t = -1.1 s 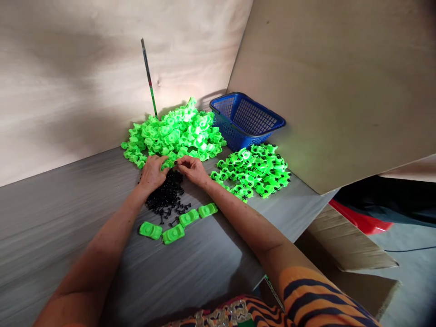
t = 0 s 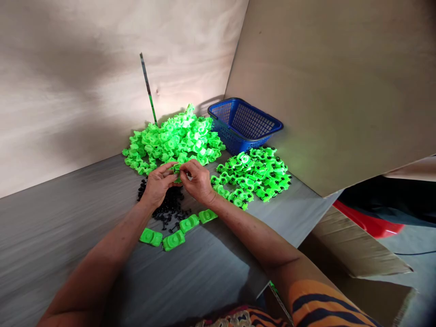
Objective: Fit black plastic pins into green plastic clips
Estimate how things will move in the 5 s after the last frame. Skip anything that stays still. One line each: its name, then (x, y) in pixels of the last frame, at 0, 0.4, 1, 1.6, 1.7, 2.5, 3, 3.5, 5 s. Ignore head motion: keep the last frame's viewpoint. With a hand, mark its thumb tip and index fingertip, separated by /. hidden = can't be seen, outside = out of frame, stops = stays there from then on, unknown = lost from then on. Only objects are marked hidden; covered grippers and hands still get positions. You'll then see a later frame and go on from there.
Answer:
green plastic clip: (176, 172) (177, 173) (177, 172) (177, 172) (176, 172) (164, 166) (173, 168) (180, 171) (184, 169)
black plastic pin: hidden hidden hidden hidden hidden (211, 204) (196, 183) (181, 179) (185, 177)
left hand: (181, 175)/(178, 164) (181, 171)/(179, 166) (177, 168)/(176, 164) (179, 170)/(176, 164) (179, 169)/(176, 164) (165, 166)/(160, 162) (173, 170)/(170, 164) (180, 172)/(178, 167) (187, 174)/(181, 160)
right hand: (181, 170)/(179, 175) (182, 170)/(179, 175) (180, 171)/(182, 173) (181, 168)/(183, 174) (181, 169)/(182, 174) (216, 202)/(212, 204) (201, 184)/(196, 188) (186, 178)/(182, 182) (187, 175)/(189, 180)

